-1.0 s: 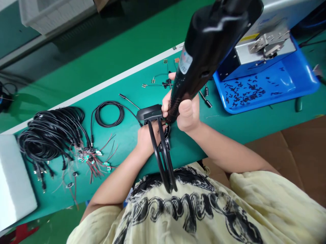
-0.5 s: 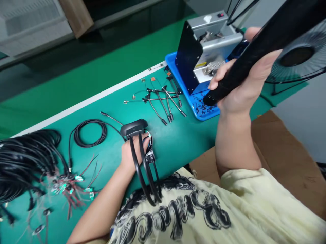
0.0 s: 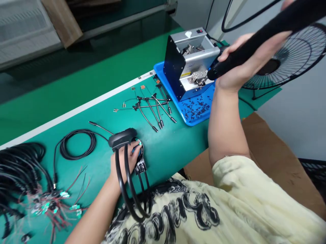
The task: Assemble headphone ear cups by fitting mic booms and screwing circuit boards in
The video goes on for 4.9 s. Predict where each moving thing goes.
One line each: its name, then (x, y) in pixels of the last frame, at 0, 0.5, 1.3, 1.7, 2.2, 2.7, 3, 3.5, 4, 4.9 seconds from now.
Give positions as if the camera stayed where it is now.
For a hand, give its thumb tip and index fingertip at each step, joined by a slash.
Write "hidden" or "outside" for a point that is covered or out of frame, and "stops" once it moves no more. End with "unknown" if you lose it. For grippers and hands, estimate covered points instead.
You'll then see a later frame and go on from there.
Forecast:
black electric screwdriver: (242, 52) (255, 40) (236, 46) (223, 35) (215, 79) (229, 61) (236, 51) (147, 102) (140, 102) hidden

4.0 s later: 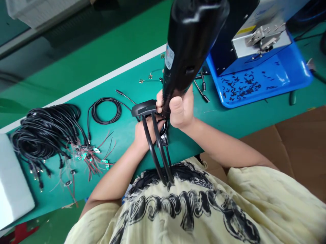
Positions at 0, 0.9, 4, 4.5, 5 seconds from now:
black electric screwdriver: (187, 51) hidden hidden (166, 61) (163, 63)

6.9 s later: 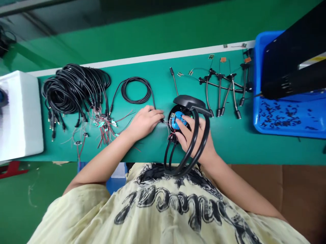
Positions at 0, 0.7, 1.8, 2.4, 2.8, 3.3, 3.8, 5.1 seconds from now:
black headphones with blue ear cup plate: (184, 130) (181, 129) (179, 127) (179, 121) (181, 122) (182, 122) (183, 123) (176, 117)
left hand: (160, 121)/(164, 118) (171, 118)/(174, 118) (179, 121)/(181, 109) (181, 119)/(180, 109) (182, 131)/(182, 130) (181, 128)/(181, 127) (181, 125)/(177, 118) (180, 116)/(188, 93)
right hand: (178, 132)/(177, 120) (195, 130)/(186, 122) (185, 127)/(182, 128) (185, 108)/(183, 107) (184, 110)/(182, 110) (184, 108)/(182, 107) (183, 110)/(182, 111) (186, 101)/(185, 102)

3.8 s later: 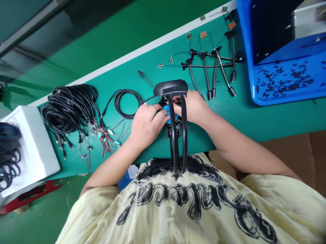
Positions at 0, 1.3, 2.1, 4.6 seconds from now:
black headphones with blue ear cup plate: (174, 117) (167, 112) (172, 113) outside
left hand: (169, 120)/(165, 114) (169, 111)/(169, 86) (167, 111)/(168, 92) outside
right hand: (170, 104)/(170, 105) (171, 94)/(172, 95) (177, 103)/(170, 103) (109, 133)/(90, 116)

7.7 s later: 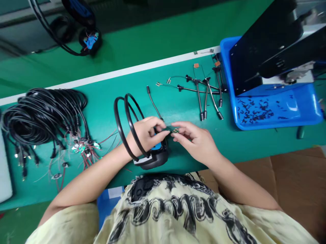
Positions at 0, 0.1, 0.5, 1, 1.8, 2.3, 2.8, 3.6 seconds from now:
black electric screwdriver: (295, 56) (295, 56) hidden hidden hidden hidden outside (324, 83)
black headphones with blue ear cup plate: (143, 136) (142, 135) (144, 136) (142, 135) (139, 138) (138, 136) (134, 136) (139, 133)
black mic boom with small circuit board: (155, 107) (155, 108) (150, 110) (149, 109) (153, 110) (155, 108) (158, 106) (157, 107)
left hand: (168, 132)/(165, 130) (169, 137)/(173, 125) (164, 136)/(160, 136) (161, 143)/(161, 139) (158, 146)/(162, 144) (158, 146)/(161, 144) (156, 143)/(161, 143) (159, 146)/(162, 144)
right hand: (174, 135)/(172, 126) (174, 135)/(173, 127) (171, 132)/(164, 125) (166, 137)/(160, 133) (174, 139)/(170, 133) (191, 130)/(185, 121) unknown

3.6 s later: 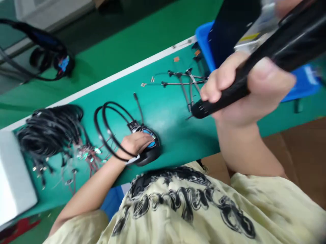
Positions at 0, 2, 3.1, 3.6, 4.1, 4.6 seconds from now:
black electric screwdriver: (265, 62) (181, 96) hidden (228, 87) hidden hidden
black headphones with blue ear cup plate: (130, 136) hidden (131, 148) (129, 148) (126, 145) (127, 142)
right hand: (213, 83)/(203, 97) (143, 135)/(147, 111) (174, 157)/(161, 146) (170, 154)/(156, 147) (173, 153)/(158, 146) (171, 152)/(157, 144)

